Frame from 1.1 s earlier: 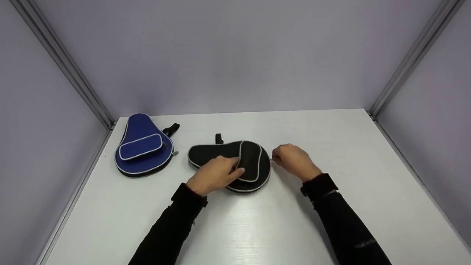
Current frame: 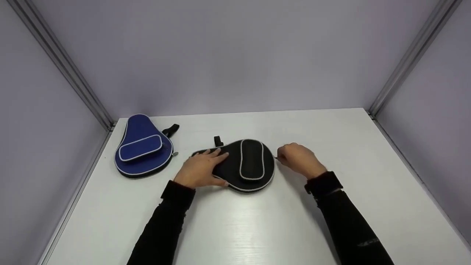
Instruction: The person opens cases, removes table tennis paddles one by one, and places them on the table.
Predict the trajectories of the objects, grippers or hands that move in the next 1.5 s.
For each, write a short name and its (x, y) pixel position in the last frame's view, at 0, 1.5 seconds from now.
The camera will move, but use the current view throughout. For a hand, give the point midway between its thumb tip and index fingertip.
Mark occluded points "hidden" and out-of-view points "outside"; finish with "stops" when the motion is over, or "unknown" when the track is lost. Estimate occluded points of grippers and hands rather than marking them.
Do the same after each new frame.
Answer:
black paddle case: (237, 164) (235, 155)
left hand: (229, 167) (226, 158)

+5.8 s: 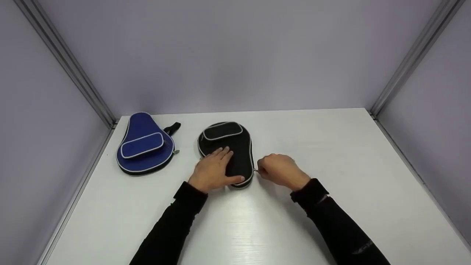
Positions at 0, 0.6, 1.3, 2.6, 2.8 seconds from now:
right hand: (265, 171) (264, 172) (277, 159) stops

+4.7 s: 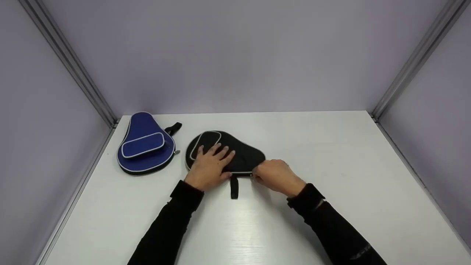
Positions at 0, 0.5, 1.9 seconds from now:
black paddle case: (222, 155) (229, 161) (236, 173)
left hand: (234, 162) (240, 169) (262, 192)
right hand: (259, 178) (268, 165) (275, 162)

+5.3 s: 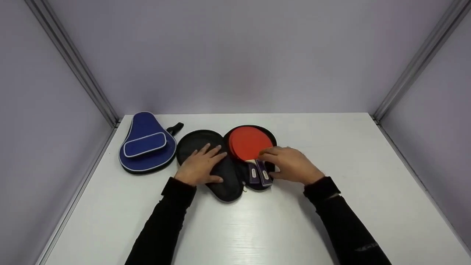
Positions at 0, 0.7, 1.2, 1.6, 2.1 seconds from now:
red table tennis paddle: (253, 149) (255, 144) (270, 135) (282, 124) (315, 113)
right hand: (264, 166) (262, 161) (278, 142) (301, 129) (330, 121)

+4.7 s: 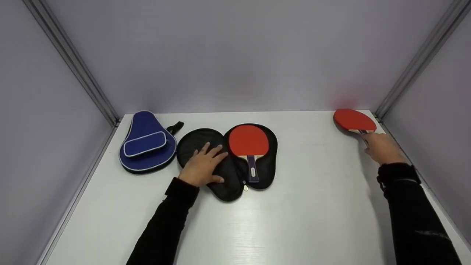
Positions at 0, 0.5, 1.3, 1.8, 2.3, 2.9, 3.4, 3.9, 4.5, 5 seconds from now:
right hand: (363, 145) (363, 148) (322, 136) (299, 141) (282, 149) (270, 160) (261, 169) (255, 176) (253, 173) (252, 159)

